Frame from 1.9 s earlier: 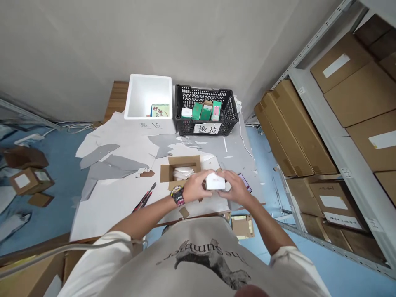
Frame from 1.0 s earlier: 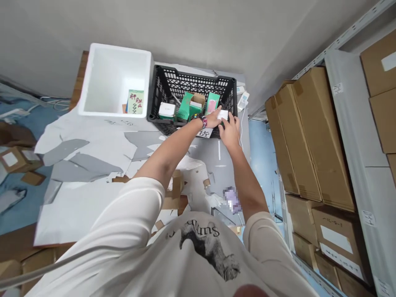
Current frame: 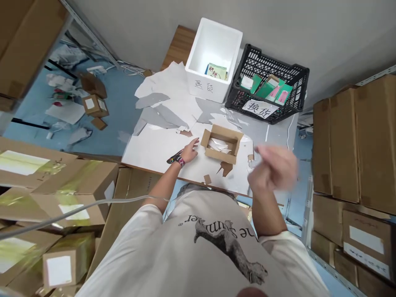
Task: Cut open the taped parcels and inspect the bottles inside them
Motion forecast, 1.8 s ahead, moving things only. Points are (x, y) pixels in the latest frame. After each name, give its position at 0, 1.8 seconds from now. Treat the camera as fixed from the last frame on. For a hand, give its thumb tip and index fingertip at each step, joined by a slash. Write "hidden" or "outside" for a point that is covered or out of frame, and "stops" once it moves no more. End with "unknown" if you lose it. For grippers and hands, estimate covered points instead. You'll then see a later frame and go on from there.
open cardboard box with white packing: (222, 144) (301, 267)
left hand: (196, 154)/(199, 138) (284, 255)/(295, 244)

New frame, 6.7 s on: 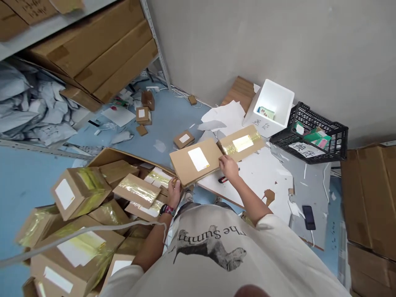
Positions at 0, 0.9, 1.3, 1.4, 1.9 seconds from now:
large cube-shaped yellow-taped parcel: (197, 162) (210, 163) (210, 138) (215, 127) (223, 127)
right hand: (222, 159)/(218, 158) (218, 170)/(220, 164) (224, 154)/(225, 146) (227, 150)/(228, 144) (240, 164)/(237, 163)

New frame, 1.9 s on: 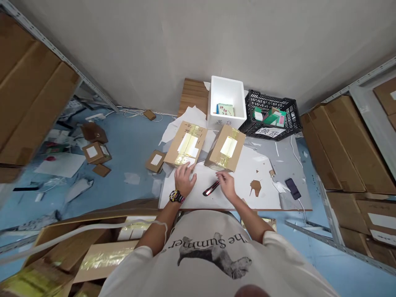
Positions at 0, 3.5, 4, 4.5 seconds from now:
long narrow yellow-taped parcel: (226, 148) (234, 155) (260, 169) (262, 174)
left hand: (195, 174)/(195, 165) (223, 161)/(212, 158) (245, 160)/(240, 162) (241, 169)/(238, 169)
right hand: (219, 174)/(215, 174) (250, 145)/(248, 141) (277, 170)/(276, 173) (281, 179)/(274, 173)

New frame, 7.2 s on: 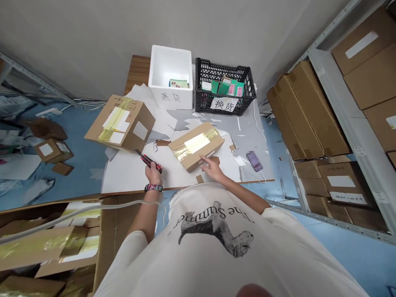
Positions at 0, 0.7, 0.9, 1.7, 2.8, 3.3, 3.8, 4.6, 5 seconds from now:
long narrow yellow-taped parcel: (197, 146) (197, 147) (190, 153) (192, 156) stops
red and black utility knife: (149, 162) (205, 151) (219, 148) (175, 153) (182, 155) (204, 154) (229, 155) (232, 156) (233, 158)
left hand: (155, 160)/(157, 164) (186, 159)/(170, 147) (178, 157)/(164, 144) (176, 162)/(165, 150) (174, 161)/(167, 154) (174, 161)/(167, 154) (174, 160)/(168, 153) (176, 158)/(170, 153) (174, 159)/(169, 156)

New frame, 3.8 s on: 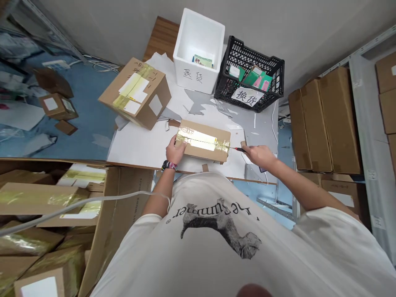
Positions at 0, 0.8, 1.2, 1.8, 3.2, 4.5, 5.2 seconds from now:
red and black utility knife: (241, 150) (243, 151) (243, 154) (240, 152) (233, 148) (238, 145) (249, 140)
left hand: (185, 143)/(179, 135) (186, 141)/(181, 135) (185, 142)/(179, 138) (184, 141)/(178, 139) (214, 133)/(214, 127) (214, 134)/(215, 129) (218, 149)/(220, 136)
right hand: (245, 153)/(245, 150) (245, 154)/(243, 152) (245, 156)/(243, 154) (243, 154)/(240, 152) (239, 154)/(236, 146) (242, 151)/(238, 143) (252, 144)/(247, 141)

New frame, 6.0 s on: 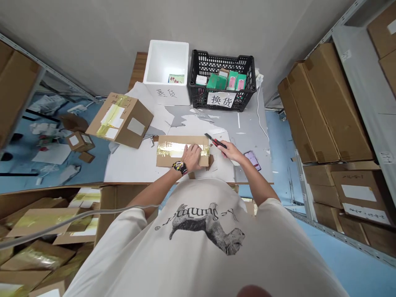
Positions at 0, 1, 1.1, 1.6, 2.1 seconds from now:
long narrow yellow-taped parcel: (183, 151) (181, 150) (181, 150) (191, 151) (200, 153)
red and black utility knife: (217, 143) (226, 140) (193, 155) (159, 157) (169, 161)
left hand: (200, 167)/(202, 151) (200, 156)/(196, 142) (191, 153)/(190, 145) (160, 156)/(163, 156) (169, 160)/(174, 158)
right hand: (216, 146)/(216, 148) (216, 149)/(216, 144) (197, 161)/(193, 153) (183, 166)/(184, 152) (184, 168)/(186, 154)

